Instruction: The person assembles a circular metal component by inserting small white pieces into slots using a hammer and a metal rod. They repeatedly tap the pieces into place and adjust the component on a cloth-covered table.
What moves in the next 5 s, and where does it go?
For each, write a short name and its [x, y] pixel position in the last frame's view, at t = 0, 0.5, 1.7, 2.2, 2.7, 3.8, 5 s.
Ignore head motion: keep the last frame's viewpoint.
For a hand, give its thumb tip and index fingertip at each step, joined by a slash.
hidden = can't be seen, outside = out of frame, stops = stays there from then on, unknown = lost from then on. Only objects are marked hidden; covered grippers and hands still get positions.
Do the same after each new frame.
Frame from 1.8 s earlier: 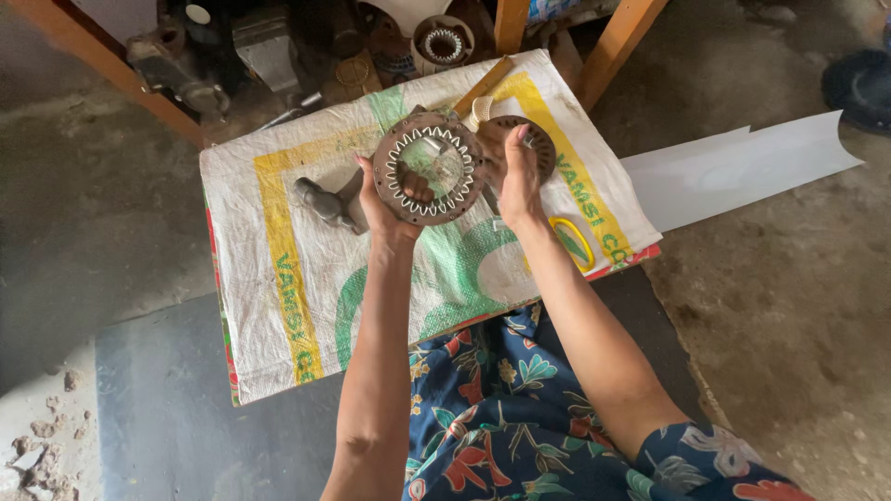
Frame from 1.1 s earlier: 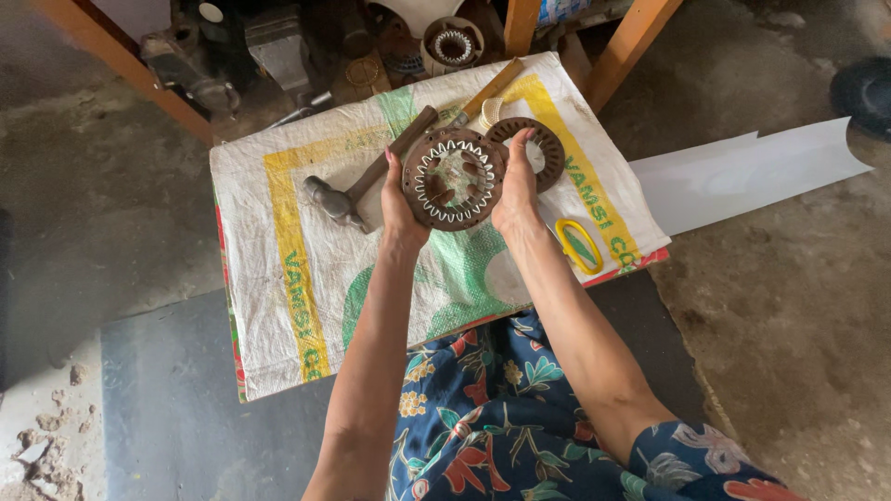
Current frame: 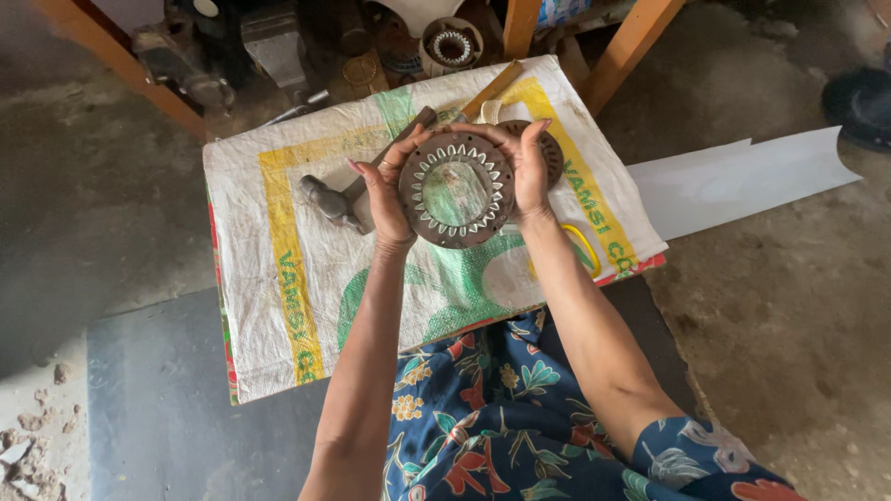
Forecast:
thick metal stator ring with white slot inserts: [457, 189] [460, 183] [297, 140] [298, 136] [309, 135] [306, 142] [300, 150]
thin metal stator ring with empty slots: [529, 154] [529, 154] [524, 151] [442, 183] [431, 200] stops
left hand: [353, 160]/[427, 134] [417, 142]/[435, 140] [305, 120]/[286, 99] [314, 115]/[285, 97] [313, 107]/[293, 107] [358, 171]/[323, 132] [404, 198]/[377, 190]
right hand: [549, 118]/[463, 129] [547, 117]/[462, 124] [485, 190]/[506, 159] [448, 226]/[439, 210] [427, 250]/[433, 204] [430, 244]/[446, 203] [449, 200]/[474, 194]

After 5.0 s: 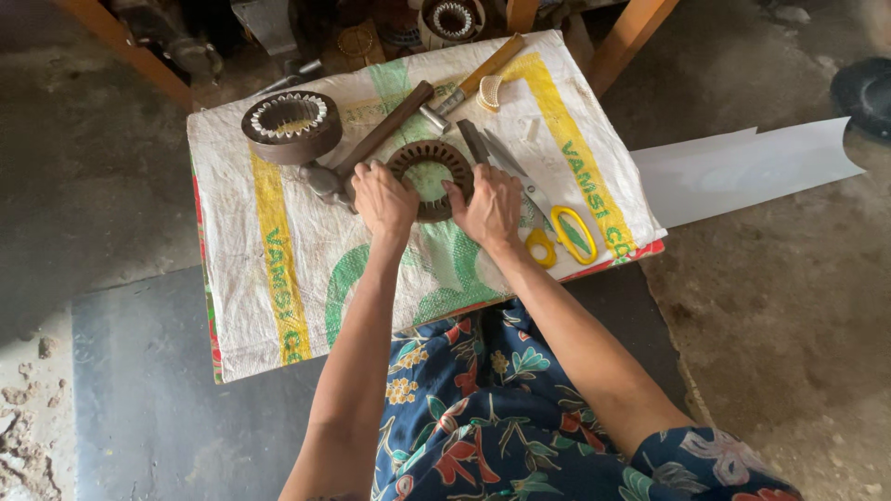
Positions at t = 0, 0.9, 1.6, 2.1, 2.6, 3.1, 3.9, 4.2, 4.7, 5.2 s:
thin metal stator ring with empty slots: [429, 181] [422, 155] [386, 161] [420, 154] [426, 152] [424, 149] [423, 147] [413, 140] stops
flat dark metal file: [480, 154] [480, 154] [483, 158] [482, 153] [482, 153] [482, 153] [475, 147] [482, 138] [476, 117] [466, 121]
left hand: [403, 181]/[375, 171] [408, 174]/[393, 154] [388, 184]/[386, 175] [408, 188]/[413, 158] [424, 131]/[417, 121] [434, 84]/[427, 107] [443, 89]/[437, 118] [413, 73]/[407, 99] [423, 73]/[410, 93] [424, 78]/[411, 98]
right hand: [449, 185]/[474, 179] [466, 189]/[478, 148] [484, 180]/[494, 151] [477, 183]/[488, 167] [483, 182]/[494, 172] [474, 176]/[498, 163] [482, 163]/[497, 146] [487, 149]/[494, 133] [486, 139]/[498, 127] [459, 146]/[476, 144]

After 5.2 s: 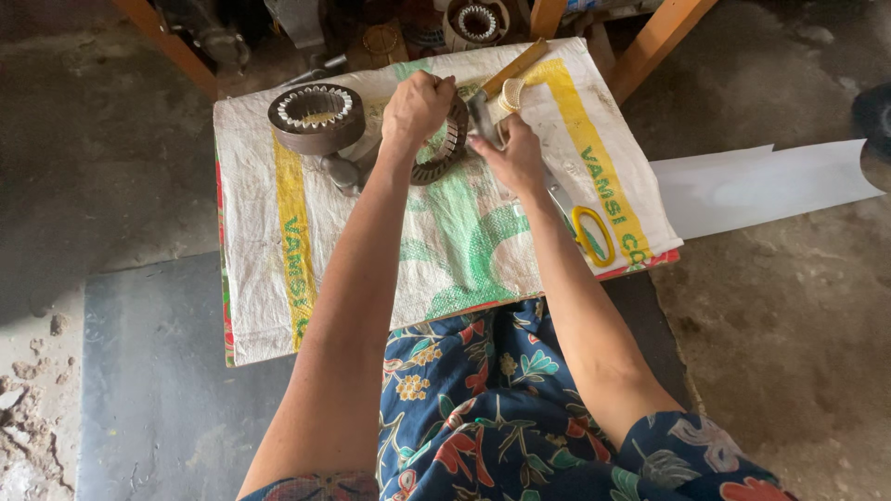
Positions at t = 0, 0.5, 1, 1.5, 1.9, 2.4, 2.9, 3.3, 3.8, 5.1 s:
flat dark metal file: [484, 122] [475, 168] [496, 148] [469, 165] [460, 157] [455, 153] [458, 153] [458, 156] [458, 161] [463, 165]
left hand: [446, 76]/[431, 96] [453, 79]/[436, 93] [449, 80]/[434, 98] [465, 82]/[445, 94] [470, 83]/[450, 90] [459, 79]/[447, 102] [467, 80]/[446, 92] [471, 82]/[449, 101] [477, 85]/[453, 96] [489, 103]/[454, 106]
right hand: [476, 147]/[493, 145] [471, 182]/[491, 169] [500, 163]/[508, 150] [486, 181]/[472, 160] [478, 180]/[466, 164] [487, 182]/[465, 160] [485, 188]/[464, 163] [482, 190]/[465, 161] [478, 198]/[461, 165] [485, 197]/[468, 168]

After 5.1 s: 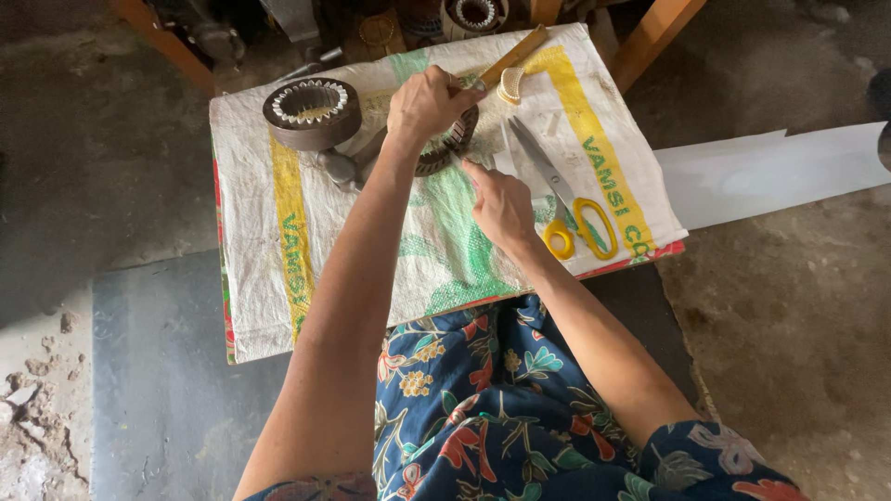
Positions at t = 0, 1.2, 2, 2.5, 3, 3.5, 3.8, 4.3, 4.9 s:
flat dark metal file: [458, 157] [457, 162] [466, 160] [463, 156] [448, 145] [457, 154] [459, 162] [478, 163] [457, 152]
right hand: [482, 189]/[463, 160] [474, 183]/[464, 164] [487, 186]/[477, 173] [489, 186]/[477, 171] [490, 165]/[478, 162] [487, 171]/[469, 148] [491, 186]/[481, 172] [503, 180]/[487, 159] [483, 185]/[465, 152]

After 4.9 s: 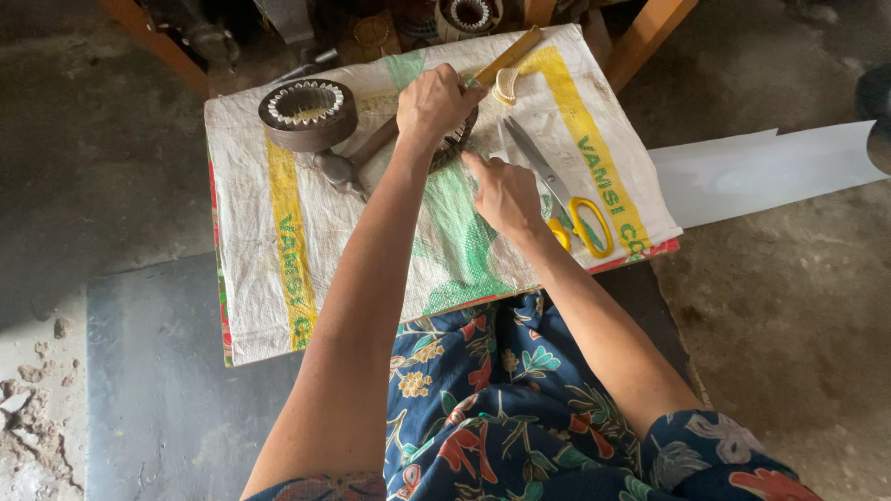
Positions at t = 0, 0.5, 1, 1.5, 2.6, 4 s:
thin metal stator ring with empty slots: [445, 131] [447, 130] [444, 131] [449, 132] [450, 132] [452, 204]
flat dark metal file: [459, 150] [455, 144] [457, 149] [464, 148] [480, 161] [490, 150]
left hand: [487, 91]/[453, 96] [487, 91]/[455, 95] [483, 88]/[454, 92] [483, 91]/[455, 93] [489, 88]/[449, 93] [472, 210]/[405, 167]
right hand: [485, 183]/[468, 150] [479, 177]/[462, 151] [478, 177]/[457, 152] [488, 177]/[472, 152] [506, 190]/[491, 162] [494, 159]/[499, 150]

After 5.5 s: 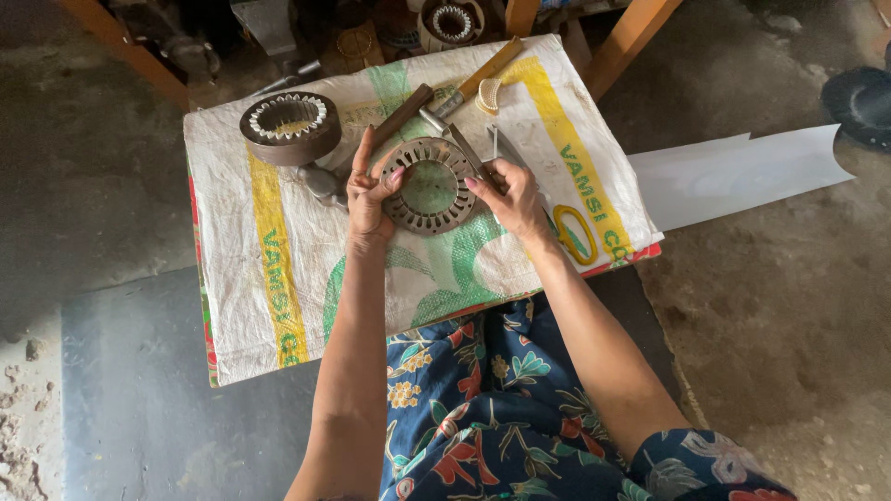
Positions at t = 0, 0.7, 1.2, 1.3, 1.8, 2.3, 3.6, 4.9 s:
flat dark metal file: [472, 159] [483, 157] [488, 179] [465, 176] stops
small hammer with shiny head and light wooden handle: [477, 81] [477, 81] [477, 81] [477, 81] [481, 88] [489, 126] [492, 173] [519, 200]
left hand: [404, 178]/[373, 130] [396, 169]/[385, 143] [405, 172]/[380, 144] [391, 168]/[376, 145] [377, 185]/[359, 142] [453, 210]/[370, 159] [467, 227]/[365, 164] [471, 221]/[370, 159]
right hand: [468, 181]/[478, 183] [475, 172]/[487, 170] [472, 165]/[491, 160] [486, 131]/[496, 134] [472, 112]/[459, 96] [468, 129]/[477, 109] [462, 150]/[451, 130] [483, 181]/[472, 161]

